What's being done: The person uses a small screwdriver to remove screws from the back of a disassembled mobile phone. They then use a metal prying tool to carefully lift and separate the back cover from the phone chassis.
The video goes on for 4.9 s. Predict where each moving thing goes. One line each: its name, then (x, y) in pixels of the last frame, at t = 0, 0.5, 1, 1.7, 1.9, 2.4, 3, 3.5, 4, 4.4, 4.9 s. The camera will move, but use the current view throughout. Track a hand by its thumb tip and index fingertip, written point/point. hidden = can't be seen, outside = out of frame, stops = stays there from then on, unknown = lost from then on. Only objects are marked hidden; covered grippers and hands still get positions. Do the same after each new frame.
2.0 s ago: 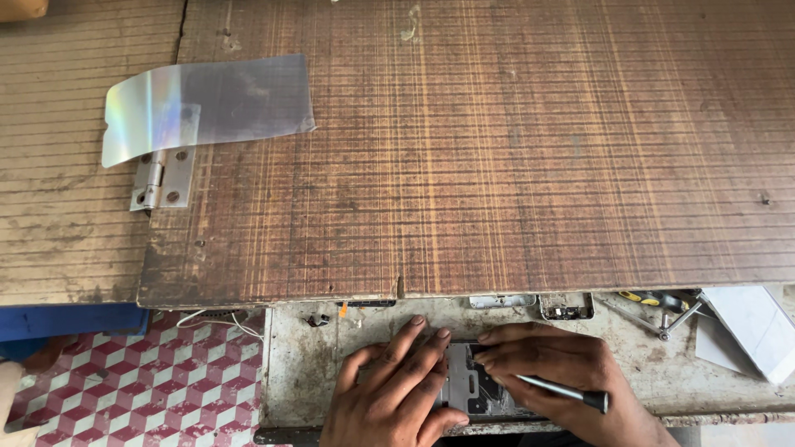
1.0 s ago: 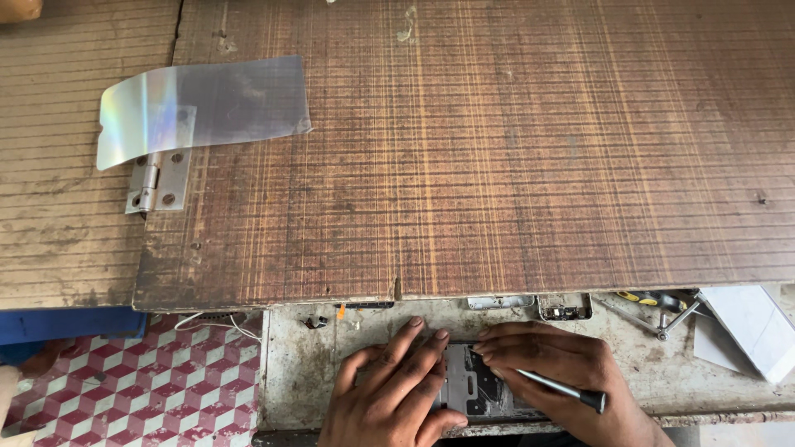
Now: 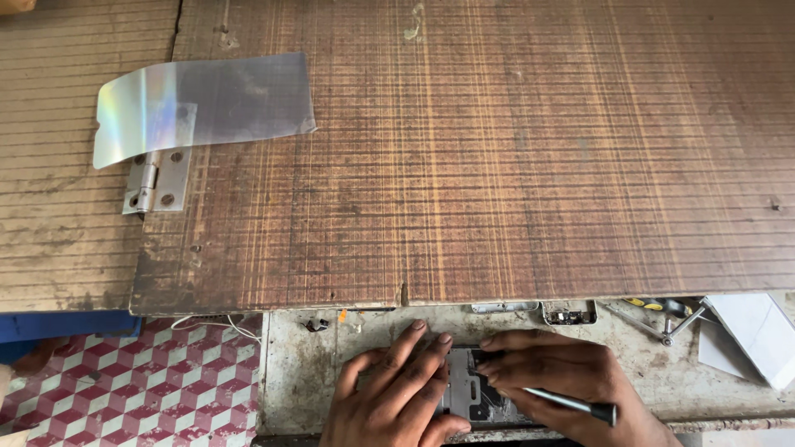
left hand: (466, 427)/(436, 378) (470, 429)/(433, 392) (468, 431)/(430, 393) (467, 430)/(431, 389) (466, 428)/(431, 388) (469, 429)/(435, 384) (470, 429)/(434, 391) (466, 430)/(430, 394) (466, 428)/(429, 395) (467, 427)/(431, 391) (470, 427)/(434, 387)

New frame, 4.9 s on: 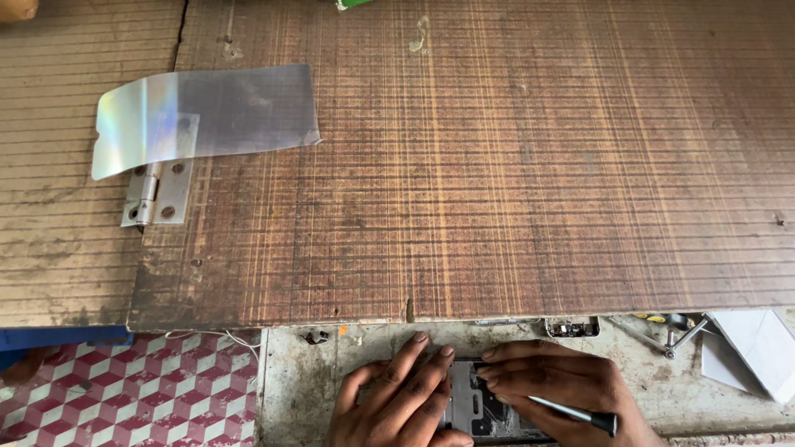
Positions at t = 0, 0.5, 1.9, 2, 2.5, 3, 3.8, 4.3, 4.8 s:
right hand: (495, 402)/(491, 377) (497, 399)/(492, 376) (495, 409)/(490, 385) (496, 407)/(491, 386) (501, 410)/(493, 389) (499, 411)/(492, 393) (498, 406)/(493, 386) (503, 412)/(497, 390) (506, 416)/(499, 394)

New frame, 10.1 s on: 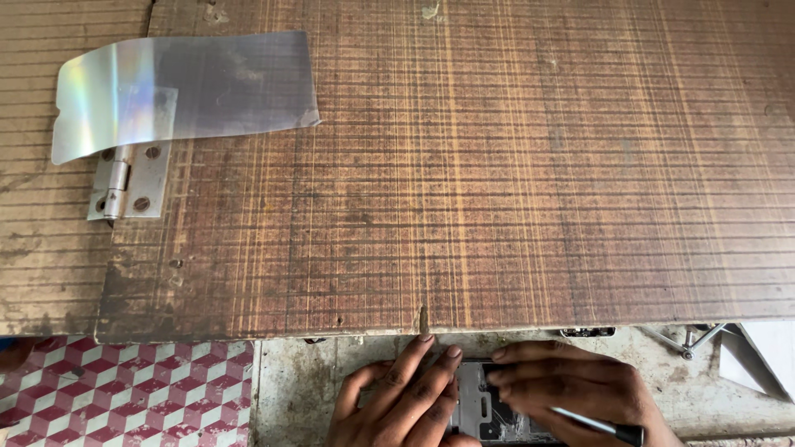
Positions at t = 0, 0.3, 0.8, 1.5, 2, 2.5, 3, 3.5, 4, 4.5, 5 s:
left hand: (475, 441)/(440, 399) (473, 440)/(438, 402) (453, 405)/(445, 400) (478, 442)/(434, 392) stops

